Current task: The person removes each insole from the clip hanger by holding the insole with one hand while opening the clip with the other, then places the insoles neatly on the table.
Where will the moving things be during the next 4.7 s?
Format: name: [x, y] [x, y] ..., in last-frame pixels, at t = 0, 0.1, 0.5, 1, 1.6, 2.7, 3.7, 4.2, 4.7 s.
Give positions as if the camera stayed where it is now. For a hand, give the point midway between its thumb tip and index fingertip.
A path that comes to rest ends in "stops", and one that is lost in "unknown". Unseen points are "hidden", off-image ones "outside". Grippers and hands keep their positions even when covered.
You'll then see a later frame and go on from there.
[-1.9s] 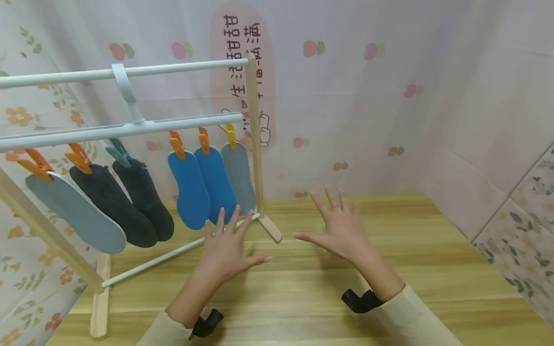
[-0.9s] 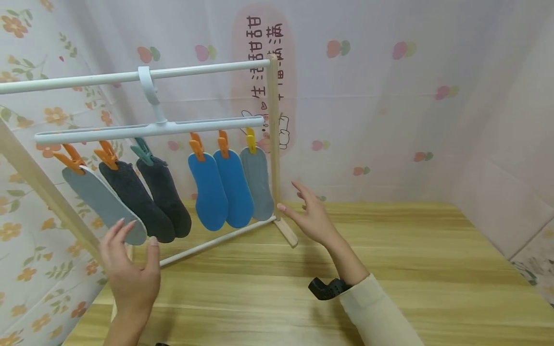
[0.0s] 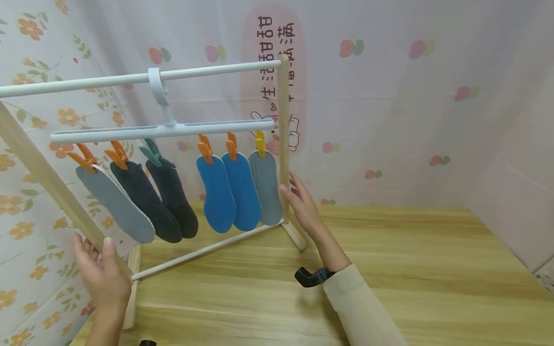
wooden drying rack: [180, 171] [180, 171] [182, 172] [184, 172] [206, 167] [252, 158] [285, 150] [299, 150] [314, 149]
white clip hanger: [170, 130] [170, 130] [174, 129] [174, 130] [195, 127] [246, 119] [280, 114] [295, 113] [310, 112]
light gray insole: [116, 203] [116, 203] [121, 203] [118, 203] [142, 198] [188, 187] [220, 176] [232, 173] [245, 170]
dark navy insole: [145, 201] [145, 201] [150, 201] [148, 202] [170, 198] [213, 186] [242, 176] [254, 175] [267, 173]
orange clip: [84, 158] [84, 158] [88, 160] [87, 158] [114, 156] [169, 144] [207, 134] [221, 131] [235, 129]
orange clip: [118, 155] [118, 155] [121, 156] [120, 155] [145, 152] [198, 142] [232, 133] [246, 131] [260, 130]
left hand: [91, 236] [99, 234] [105, 232] [104, 231] [125, 225] [179, 203] [212, 188] [223, 185] [234, 183]
right hand: [289, 178] [287, 178] [284, 181] [287, 181] [301, 181] [343, 179] [371, 175] [385, 175] [400, 176]

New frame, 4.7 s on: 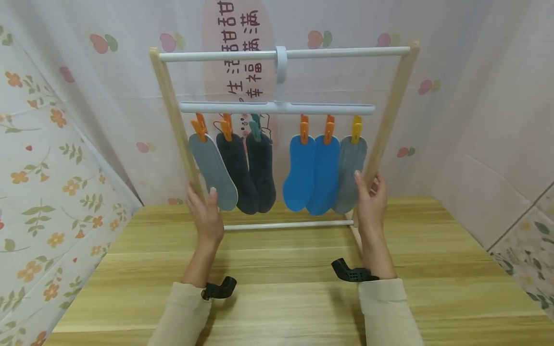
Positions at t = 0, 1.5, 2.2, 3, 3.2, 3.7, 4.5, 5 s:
wooden drying rack: [285, 146] [302, 145] stops
white clip hanger: [280, 108] [299, 106] stops
light gray insole: [214, 171] [229, 164] [233, 162] [233, 162] [233, 162] [233, 162] [231, 159] [229, 159]
dark navy insole: [237, 173] [253, 167] [245, 163] stops
orange clip: [200, 127] [221, 118] [205, 120] stops
orange clip: [227, 127] [247, 120] [232, 125] stops
left hand: [203, 185] [218, 180] [216, 178] [207, 173] stops
right hand: [370, 170] [388, 172] [413, 163] [301, 176] [275, 180] [246, 170] [240, 166] [240, 167]

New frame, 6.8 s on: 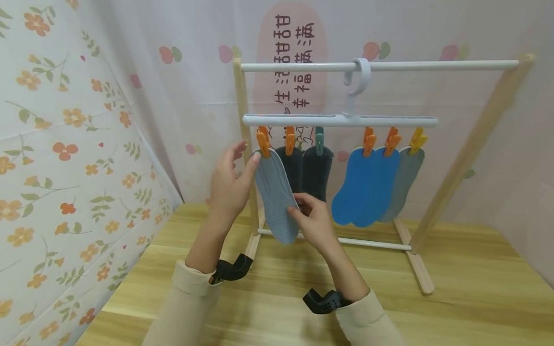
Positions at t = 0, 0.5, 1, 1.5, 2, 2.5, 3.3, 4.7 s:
light gray insole: [277, 195] [278, 198] [278, 198] [277, 204] [277, 209] [277, 236] [268, 262] [266, 266]
left hand: [254, 148] [272, 132] [274, 132] [278, 134] [279, 130] [276, 129] [277, 133] [282, 135]
right hand: [290, 202] [294, 203] [295, 201] [291, 204] [293, 208] [290, 231] [280, 253] [278, 260]

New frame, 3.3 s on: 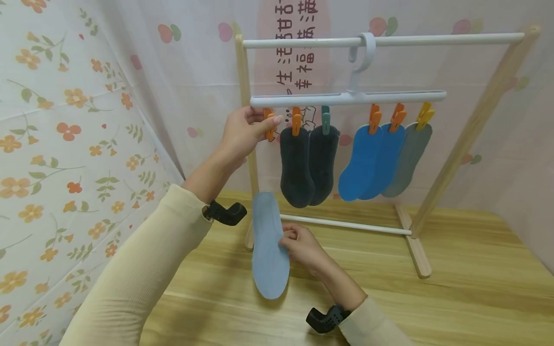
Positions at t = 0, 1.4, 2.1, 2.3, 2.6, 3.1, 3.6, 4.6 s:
right hand: [281, 236] [280, 244] [281, 245] [280, 239] [281, 233] [287, 209] [313, 188] [310, 186]

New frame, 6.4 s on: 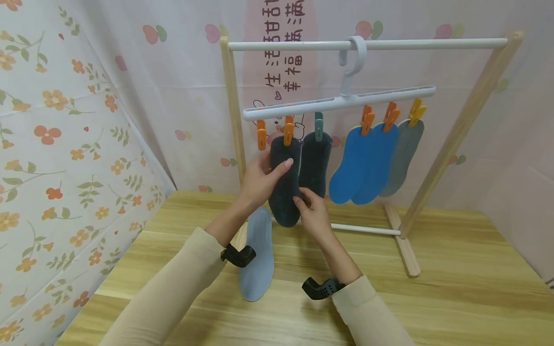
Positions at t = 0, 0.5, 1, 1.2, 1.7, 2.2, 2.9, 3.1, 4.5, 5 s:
dark navy insole: [285, 182] [284, 181] [284, 180] [283, 179] [283, 180] [284, 181] [285, 183] [286, 185] [288, 194] [291, 201]
left hand: [291, 154] [280, 137] [274, 131] [271, 127] [288, 111] [292, 108] stops

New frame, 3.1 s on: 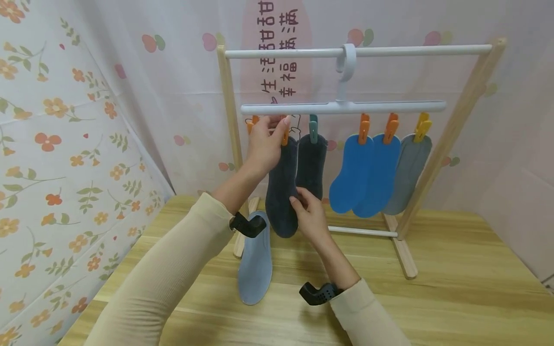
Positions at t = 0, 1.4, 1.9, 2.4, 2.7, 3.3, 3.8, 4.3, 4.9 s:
dark navy insole: [282, 188] [285, 197] [287, 204] [286, 213] [284, 219] [281, 230] [282, 236] [281, 244] [279, 254]
right hand: [292, 193] [293, 196] [295, 203] [292, 211] [290, 214] [289, 222] [288, 229] [287, 233] [286, 244]

